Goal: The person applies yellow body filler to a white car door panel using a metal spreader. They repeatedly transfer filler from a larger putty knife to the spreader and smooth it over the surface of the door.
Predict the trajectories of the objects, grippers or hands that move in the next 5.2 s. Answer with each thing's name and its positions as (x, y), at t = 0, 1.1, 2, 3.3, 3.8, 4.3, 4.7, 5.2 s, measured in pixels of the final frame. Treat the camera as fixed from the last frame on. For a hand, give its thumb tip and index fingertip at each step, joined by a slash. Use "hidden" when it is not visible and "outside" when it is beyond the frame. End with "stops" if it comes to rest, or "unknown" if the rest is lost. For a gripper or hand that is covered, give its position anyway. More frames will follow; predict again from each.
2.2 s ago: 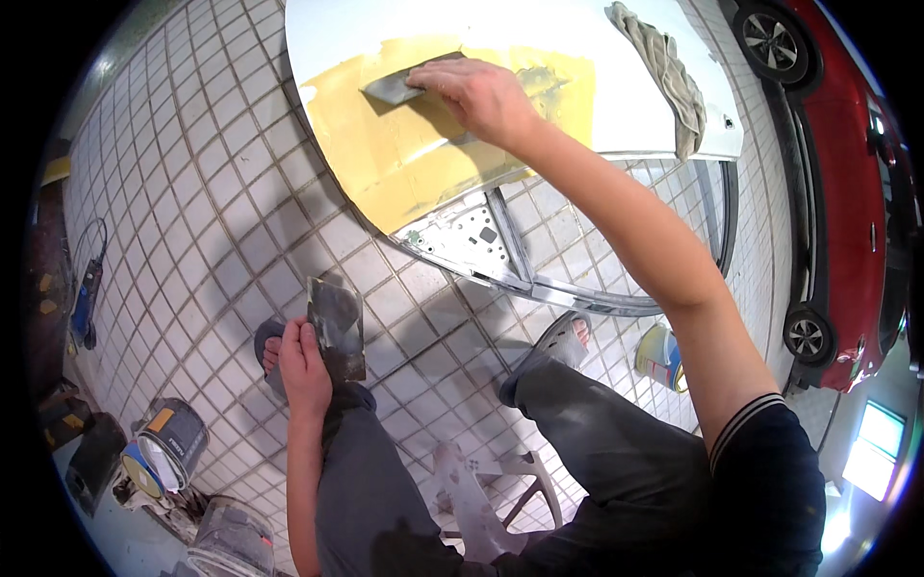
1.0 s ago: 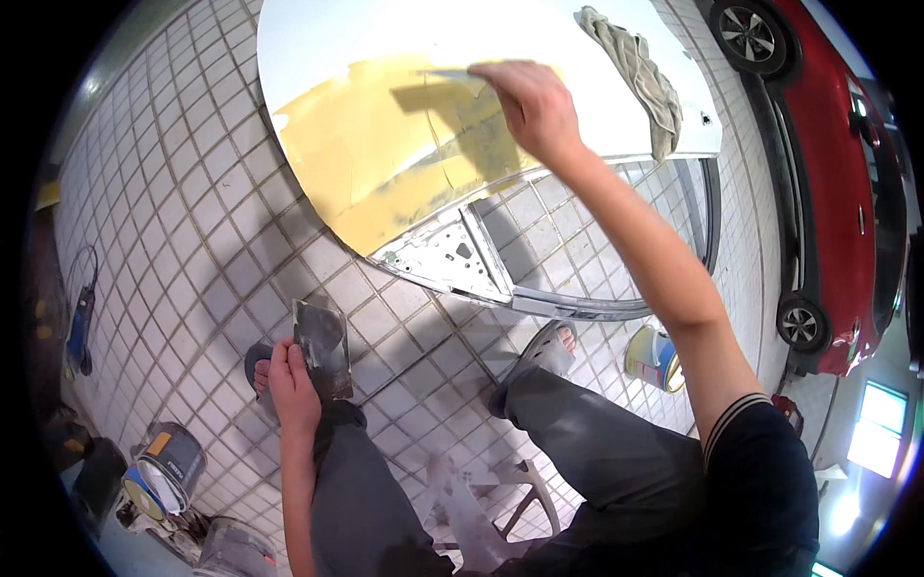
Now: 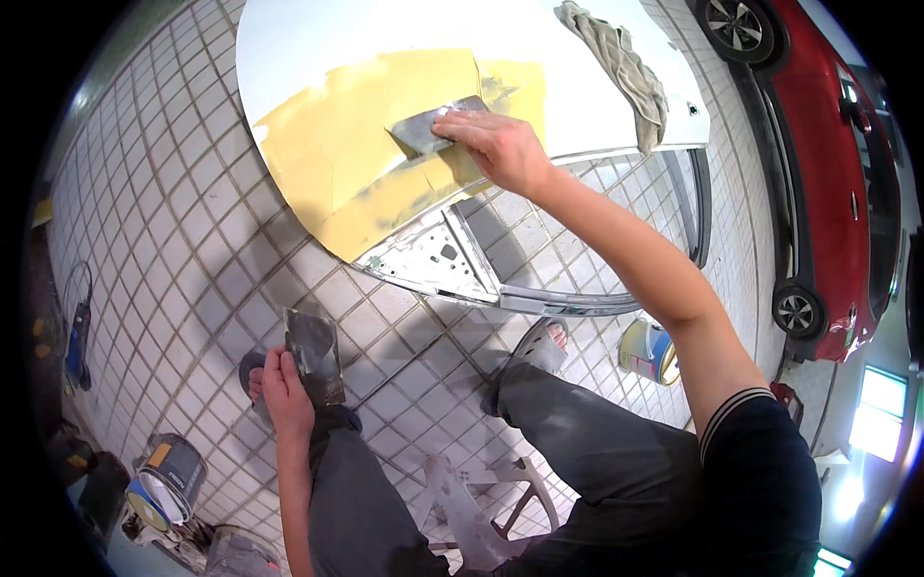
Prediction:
wide metal spreader: (437, 125) (497, 60) (494, 120) (563, 217) (521, 236) (509, 243) (544, 66) (511, 51)
dark stained putty knife blade: (313, 358) (315, 356) (316, 357) (495, 267) (418, 230) (481, 241) (433, 297) (445, 308)
left hand: (285, 354)/(291, 350) (286, 353)/(290, 349) (286, 353)/(290, 349) (460, 251)/(461, 248) (393, 247)/(391, 234) (453, 281)/(455, 263) (415, 296)/(413, 287) (423, 306)/(420, 302)
right hand: (469, 139)/(442, 126) (528, 78)/(505, 62) (519, 136)/(497, 120) (559, 254)/(558, 254) (529, 246)/(529, 255) (516, 250)/(513, 256) (581, 85)/(569, 69) (537, 62)/(518, 48)

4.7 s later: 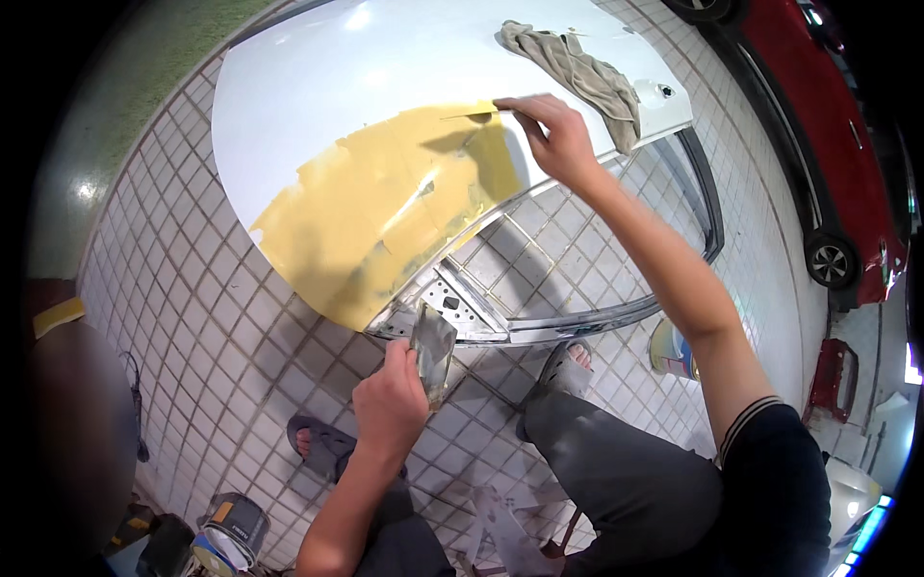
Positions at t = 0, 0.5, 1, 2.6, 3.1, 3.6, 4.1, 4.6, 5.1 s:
wide metal spreader: (485, 110) (458, 99) (478, 141) (401, 118) (447, 179) (476, 223) (382, 164) (333, 150) (389, 213)
dark stained putty knife blade: (432, 353) (445, 361) (452, 358) (441, 361) (446, 359) (446, 358) (423, 356) (408, 359) (418, 360)
left hand: (415, 356)/(412, 348) (425, 363)/(423, 359) (431, 360)/(431, 353) (420, 363)/(420, 356) (424, 360)/(426, 353) (422, 359)/(425, 353) (399, 358)/(400, 350) (384, 362)/(385, 351) (393, 358)/(394, 350)
right hand: (526, 117)/(509, 105) (486, 102)/(464, 94) (506, 151)/(482, 140) (428, 115)/(404, 108) (477, 192)/(449, 181) (502, 243)/(475, 228) (415, 162)/(390, 153) (362, 143)/(337, 142) (420, 221)/(388, 215)

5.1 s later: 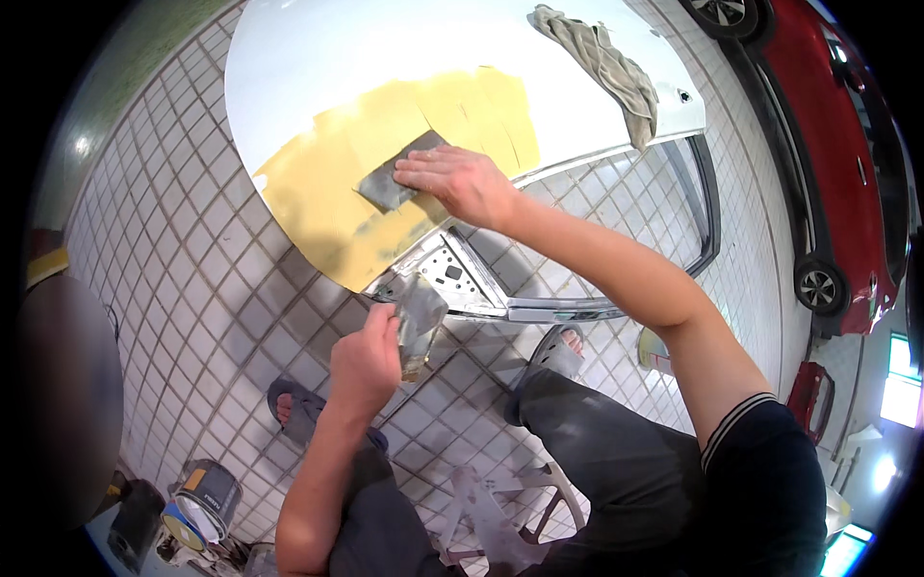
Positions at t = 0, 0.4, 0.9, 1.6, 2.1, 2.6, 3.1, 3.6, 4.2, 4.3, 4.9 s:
wide metal spreader: (403, 172) (432, 219) (424, 200) (279, 149) (298, 190) (338, 241) (366, 265) (391, 288) (348, 100) (348, 99) (373, 166)
dark stained putty knife blade: (419, 326) (353, 314) (323, 310) (270, 339) (270, 344) (278, 334) (284, 332) (283, 334) (288, 338) stops
left hand: (392, 322)/(394, 314) (323, 312)/(331, 307) (290, 315)/(298, 304) (242, 350)/(253, 341) (240, 355)/(251, 343) (250, 343)/(259, 334) (256, 340)/(265, 331) stops
right hand: (434, 183)/(402, 173) (458, 242)/(431, 228) (451, 204)/(428, 199) (300, 143)/(285, 143) (313, 208)/(294, 195) (366, 260)/(341, 249) (399, 291)/(364, 278) (421, 304)/(393, 291) (373, 93)/(354, 89) (372, 96)/(352, 92) (397, 175)/(373, 168)

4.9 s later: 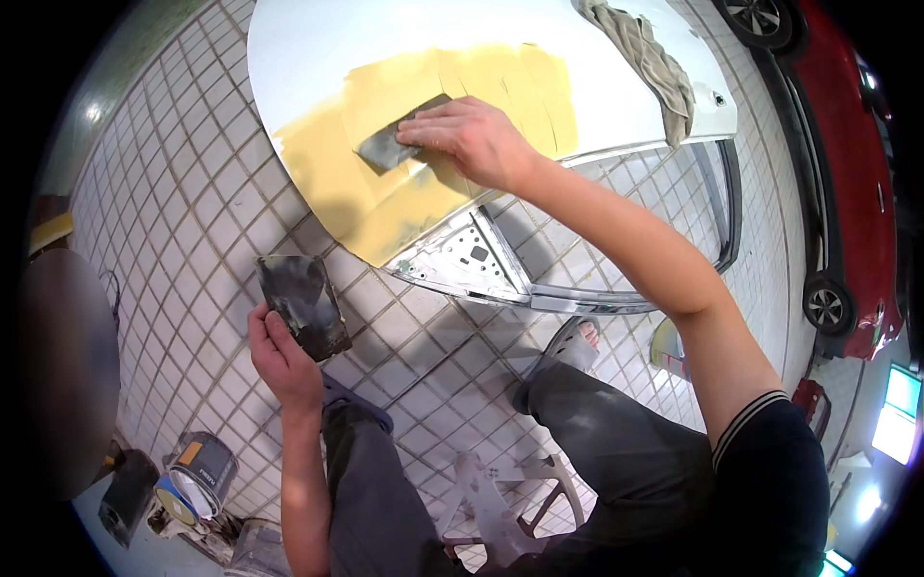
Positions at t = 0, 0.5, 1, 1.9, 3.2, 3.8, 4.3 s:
wide metal spreader: (406, 134) (435, 190) (461, 240) (464, 67) (503, 211) (524, 43) (517, 56)
dark stained putty knife blade: (303, 307) (311, 302) (309, 306) (307, 309) (324, 295) stops
left hand: (270, 314)/(282, 305) (280, 307)/(288, 299) (276, 311)/(286, 302) (274, 315)/(280, 307) (292, 300)/(300, 292) stops
right hand: (432, 145)/(406, 136) (469, 212)/(435, 198) (488, 254)/(461, 239) (493, 76)/(471, 64) (531, 230)/(508, 217) (549, 46)/(535, 38) (544, 66)/(526, 52)

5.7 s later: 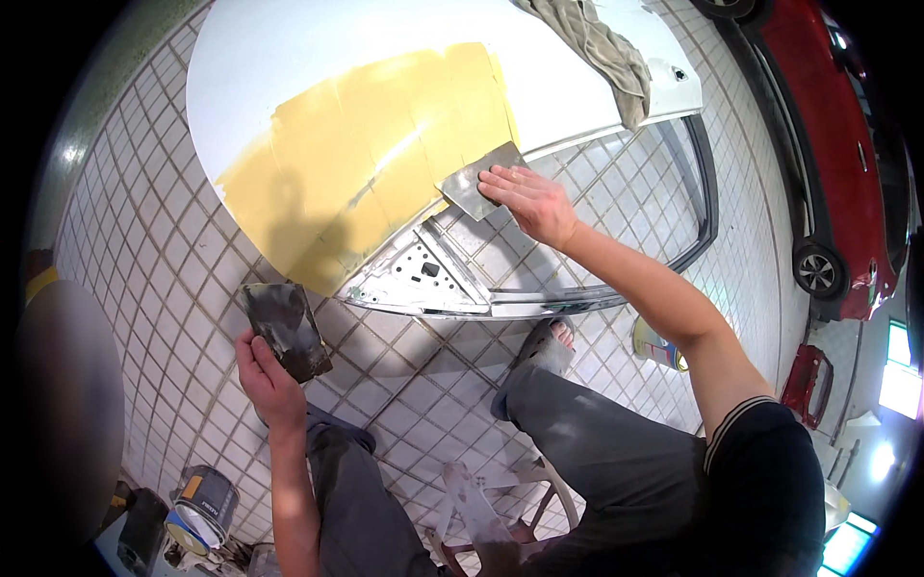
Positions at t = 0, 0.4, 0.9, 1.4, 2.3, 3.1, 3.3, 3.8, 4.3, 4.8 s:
wide metal spreader: (484, 180) (513, 156) (475, 182) (426, 249) (479, 38) (502, 92) (508, 110) (513, 145) (517, 164) (499, 188)
dark stained putty knife blade: (286, 332) (291, 335) (399, 299) (376, 313) (342, 339) (351, 335) (353, 335) (350, 334) (351, 333) (376, 340)
left hand: (256, 339)/(266, 329) (261, 343)/(272, 334) (356, 308)/(364, 295) (334, 317)/(340, 304) (306, 345)/(313, 333) (313, 340)/(320, 328) (317, 340)/(324, 329) (315, 341)/(322, 326) (316, 339)/(322, 325) (335, 347)/(344, 335)
right hand: (509, 196)/(487, 185) (541, 179)/(526, 158) (493, 209)/(495, 183) (444, 288)/(436, 277) (506, 42)/(488, 33) (531, 106)/(511, 91) (535, 124)/(516, 110) (535, 167)/(517, 147) (541, 181)/(522, 165) (518, 220)/(513, 206)

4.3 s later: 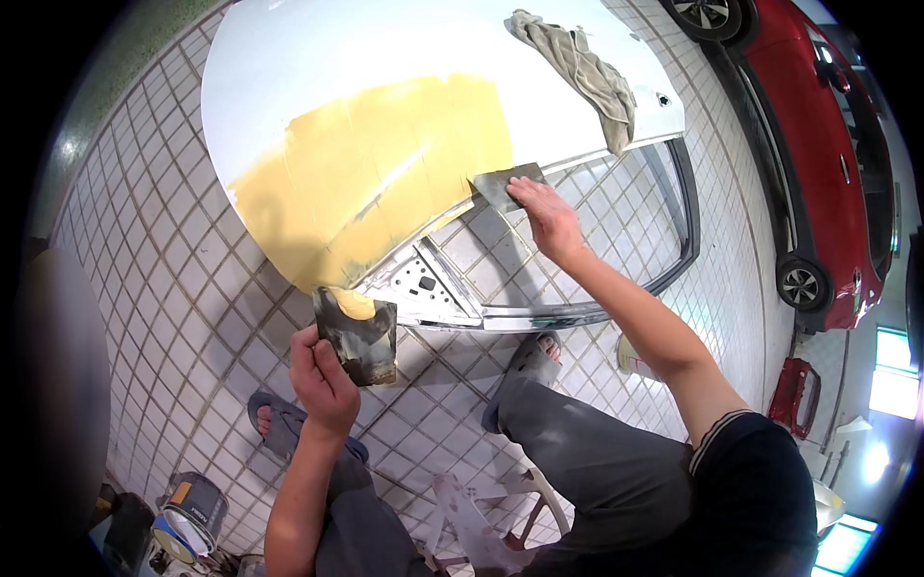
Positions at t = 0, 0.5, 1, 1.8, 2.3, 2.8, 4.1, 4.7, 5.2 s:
wide metal spreader: (508, 186) (495, 207) (420, 344) (471, 110) (497, 182) (500, 196) (447, 272) (458, 70) (447, 118)
dark stained putty knife blade: (357, 336) (380, 343) (333, 344) (342, 346) (357, 342) (364, 339) (380, 340) (318, 349) (331, 347)
left hand: (324, 340)/(329, 328) (341, 349)/(350, 338) (300, 358)/(301, 343) (307, 352)/(314, 340) (321, 348)/(328, 336) (330, 343)/(336, 334) (344, 347)/(350, 336) (279, 359)/(291, 352) (291, 350)/(303, 367)
right hand: (531, 202)/(514, 187) (512, 236)/(507, 223) (458, 343)/(423, 332) (502, 120)/(482, 106) (521, 201)/(502, 185) (524, 212)/(506, 198) (467, 304)/(457, 304) (494, 80)/(474, 67) (482, 128)/(459, 115)

